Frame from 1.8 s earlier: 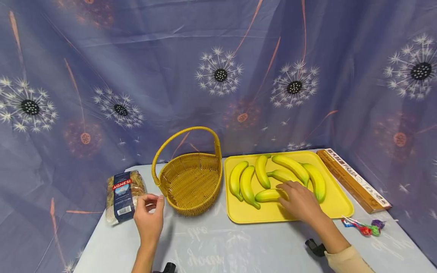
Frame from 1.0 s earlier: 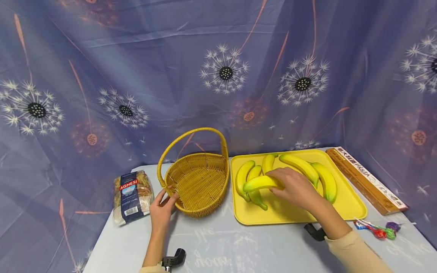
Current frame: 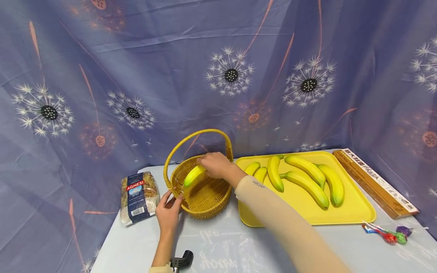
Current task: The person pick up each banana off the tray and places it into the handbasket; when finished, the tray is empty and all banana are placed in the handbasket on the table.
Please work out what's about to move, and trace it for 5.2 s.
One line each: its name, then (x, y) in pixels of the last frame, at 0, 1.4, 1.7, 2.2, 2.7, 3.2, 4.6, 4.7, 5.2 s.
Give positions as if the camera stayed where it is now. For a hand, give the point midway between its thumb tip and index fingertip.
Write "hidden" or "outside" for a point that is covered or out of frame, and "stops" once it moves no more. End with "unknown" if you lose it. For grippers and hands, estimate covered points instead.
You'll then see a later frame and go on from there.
yellow banana: (273, 172) (273, 172) (273, 172) (273, 173) (273, 174) (275, 174) (203, 179) (202, 178) (199, 183)
right hand: (202, 170) (190, 170) (193, 171) (233, 157) (273, 166) (276, 163) (196, 166) (196, 166) (203, 175)

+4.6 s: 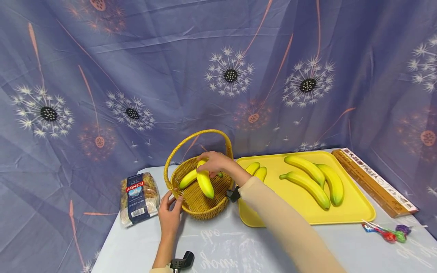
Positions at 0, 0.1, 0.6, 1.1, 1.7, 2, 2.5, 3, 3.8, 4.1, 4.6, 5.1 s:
yellow banana: (260, 175) (260, 175) (260, 175) (260, 175) (260, 175) (260, 175) (259, 188) (263, 192) (255, 185) (231, 173) (199, 170) (206, 197)
right hand: (196, 166) (196, 167) (203, 175) (202, 177) (201, 174) (208, 172) (256, 180) (265, 186) (259, 184) (237, 174) (211, 172) (211, 191)

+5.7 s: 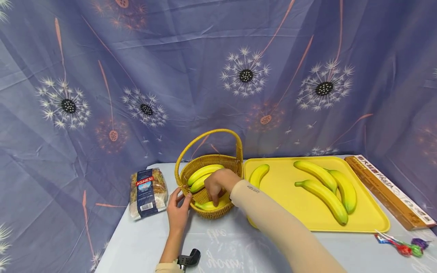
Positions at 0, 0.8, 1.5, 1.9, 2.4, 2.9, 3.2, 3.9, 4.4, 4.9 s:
yellow banana: (256, 175) (256, 175) (256, 175) (256, 184) (257, 174) (231, 166) (212, 169) (207, 189) (208, 193) (208, 194)
right hand: (215, 206) (217, 201) (246, 174) (258, 178) (262, 174) (235, 169) (216, 169) (207, 191) (208, 194) (210, 194)

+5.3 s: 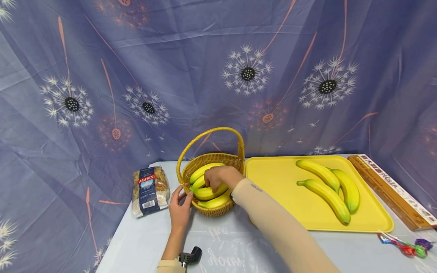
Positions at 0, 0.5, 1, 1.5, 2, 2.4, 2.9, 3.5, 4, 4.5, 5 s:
yellow banana: (330, 195) (330, 195) (330, 195) (330, 195) (331, 198) (332, 201) (328, 202) (309, 200) (305, 199) (296, 196) (276, 182)
right hand: (210, 192) (205, 188) (209, 177) (247, 174) (297, 180) (324, 193) (331, 198) (316, 200) (307, 200) (296, 196) (273, 181)

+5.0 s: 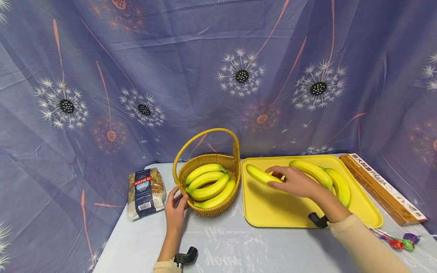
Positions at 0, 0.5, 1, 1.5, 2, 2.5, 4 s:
yellow banana: (270, 180) (246, 176) (231, 172) (209, 171) (195, 180) (194, 190) (193, 189)
left hand: (182, 191) (183, 197) (192, 202) stops
right hand: (268, 180) (243, 173) (225, 167) (204, 164) (190, 176) (187, 180) (294, 158)

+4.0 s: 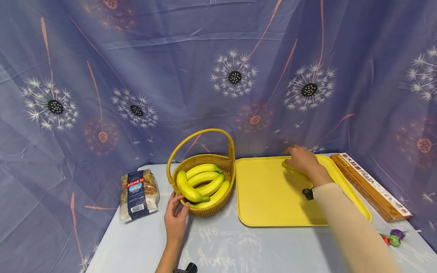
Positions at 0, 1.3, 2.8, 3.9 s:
yellow banana: (299, 171) (275, 171) (242, 185) (207, 178)
right hand: (286, 158) (261, 185) (238, 178) (201, 167)

